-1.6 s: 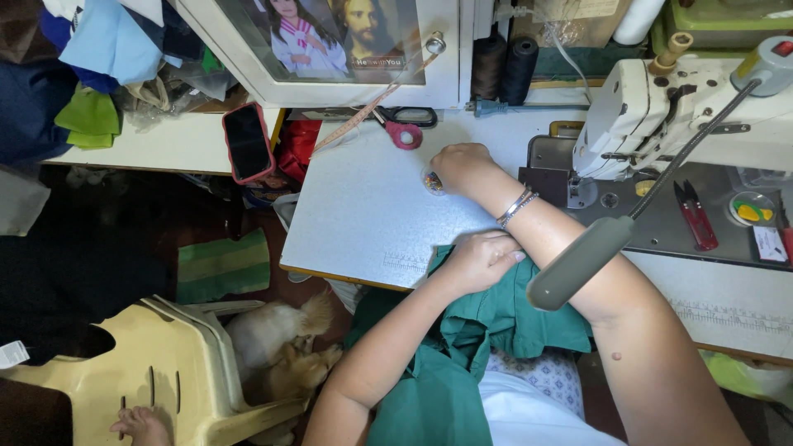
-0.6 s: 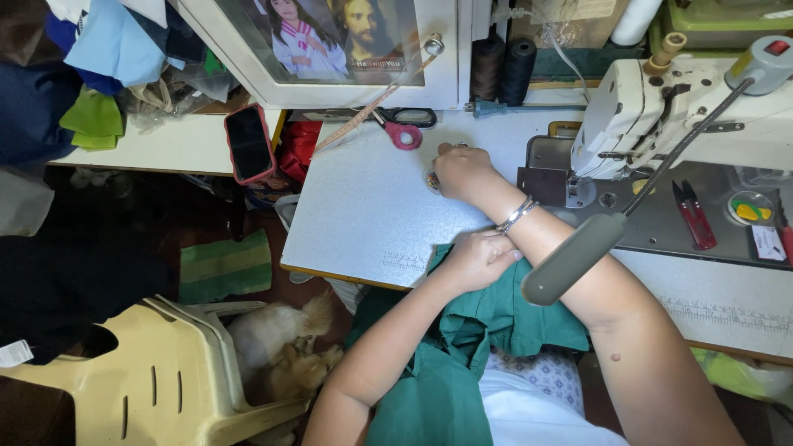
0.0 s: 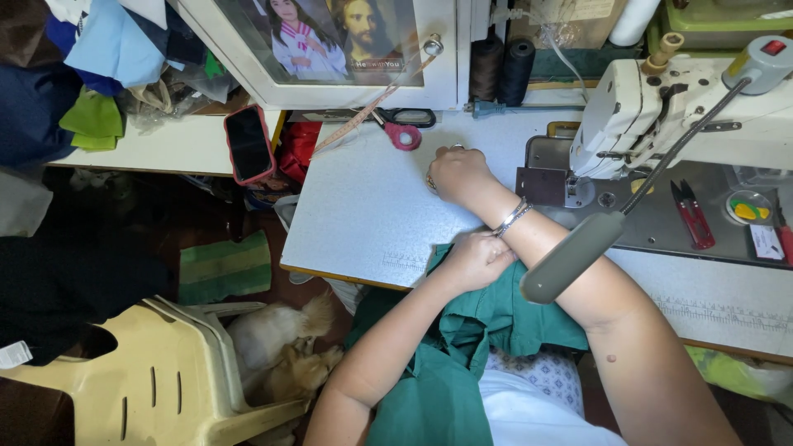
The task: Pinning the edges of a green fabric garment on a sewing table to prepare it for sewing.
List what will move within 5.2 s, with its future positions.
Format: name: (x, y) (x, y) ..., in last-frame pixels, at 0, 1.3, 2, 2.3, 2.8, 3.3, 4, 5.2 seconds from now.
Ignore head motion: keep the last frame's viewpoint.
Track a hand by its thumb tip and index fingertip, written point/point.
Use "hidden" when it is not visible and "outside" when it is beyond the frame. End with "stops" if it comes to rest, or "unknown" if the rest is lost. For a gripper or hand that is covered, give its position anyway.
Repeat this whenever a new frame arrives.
ball-head sewing pin: hidden hidden hidden hidden hidden (440, 173) hidden (518, 265)
right hand: (447, 177)/(449, 176) (458, 178)/(448, 175) (436, 183)/(431, 182) (438, 184)/(434, 180) (437, 179)/(434, 177) (438, 168)/(431, 169) (510, 222)/(515, 225) (523, 268)/(520, 271)

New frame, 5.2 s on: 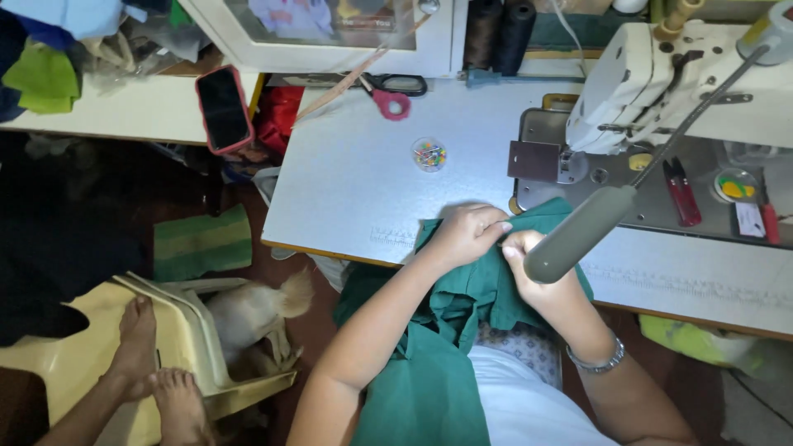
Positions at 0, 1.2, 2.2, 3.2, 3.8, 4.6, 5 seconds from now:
left hand: (507, 222)/(510, 223) (499, 221)/(509, 218) (498, 221)/(503, 207) (500, 230)/(497, 214) (501, 241)/(498, 219) (456, 263)/(468, 236) (462, 245)/(462, 234)
right hand: (510, 245)/(507, 247) (510, 250)/(514, 242) (507, 243)/(509, 248) (497, 255)/(503, 262) (510, 247)/(532, 224) (534, 265)/(533, 255) (545, 274)/(548, 263)

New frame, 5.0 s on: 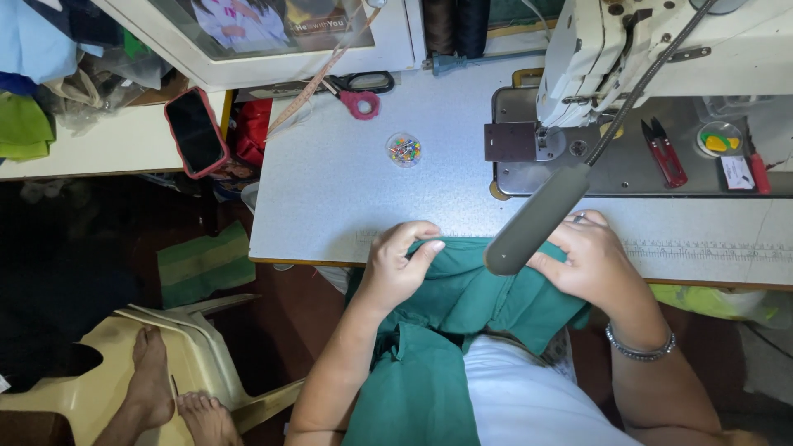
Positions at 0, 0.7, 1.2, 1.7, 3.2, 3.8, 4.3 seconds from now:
green fabric garment: (456, 304) (452, 295) (427, 314) outside (440, 279) (428, 283) (422, 283)
left hand: (443, 240)/(441, 229) (439, 222)/(437, 213) (390, 223)/(388, 221) (122, 338)/(122, 341) (422, 181)/(421, 166) (423, 178)/(417, 165) (418, 177)/(412, 174)
right hand: (534, 257)/(535, 246) (536, 250)/(525, 222) (478, 263)/(480, 273) outside (495, 236)/(487, 226) (477, 290)/(464, 279) (442, 240)/(446, 245)

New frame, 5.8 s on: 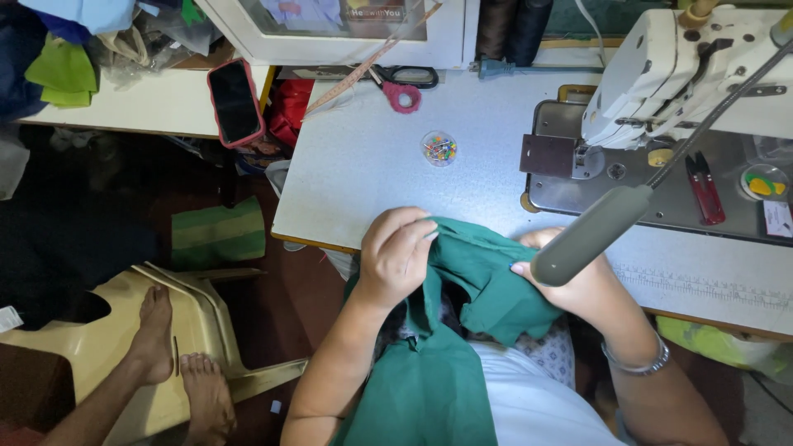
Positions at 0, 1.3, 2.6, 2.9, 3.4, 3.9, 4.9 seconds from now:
green fabric garment: (465, 297) (500, 301) (477, 300) (474, 298) (480, 296) (477, 288) (478, 287)
left hand: (433, 228)/(437, 227) (520, 202)/(518, 174) (523, 216)/(533, 200) (514, 244)/(535, 196) (486, 251)/(528, 194) (500, 248)/(515, 186) (507, 251)/(511, 184)
right hand: (518, 265)/(520, 249) (567, 217)/(559, 196) (499, 306)/(493, 274) (490, 295)/(486, 268) (498, 297)/(508, 282) (480, 309)/(497, 320) (504, 250)/(512, 276)

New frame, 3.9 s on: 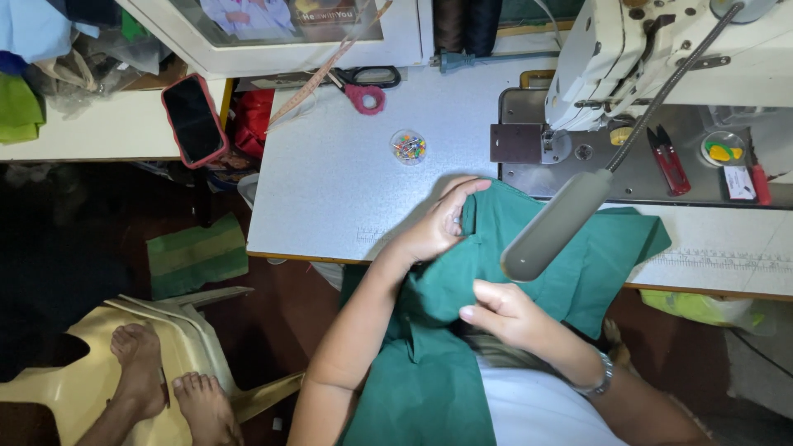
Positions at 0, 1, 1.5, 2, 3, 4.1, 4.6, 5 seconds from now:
left hand: (477, 244)/(485, 181) (484, 248)/(480, 179) (483, 244)/(479, 177) (478, 239)/(480, 179) (478, 218)/(480, 184) (470, 211)/(473, 198) (461, 202)/(458, 190) (472, 197)/(472, 186)
right hand: (464, 308)/(481, 317) (480, 247)/(490, 272) (479, 248)/(485, 266) (475, 253)/(488, 269) (488, 199)/(490, 208) (492, 202)/(489, 187) (477, 200)/(478, 200) (475, 200)/(476, 201)

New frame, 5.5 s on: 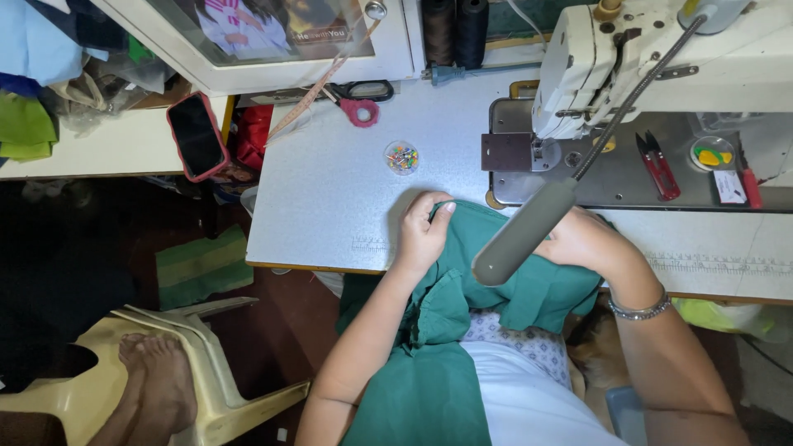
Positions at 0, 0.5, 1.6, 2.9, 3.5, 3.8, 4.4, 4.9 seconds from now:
right hand: (515, 242)/(514, 224) (525, 237)/(522, 221) (534, 244)/(537, 238) stops

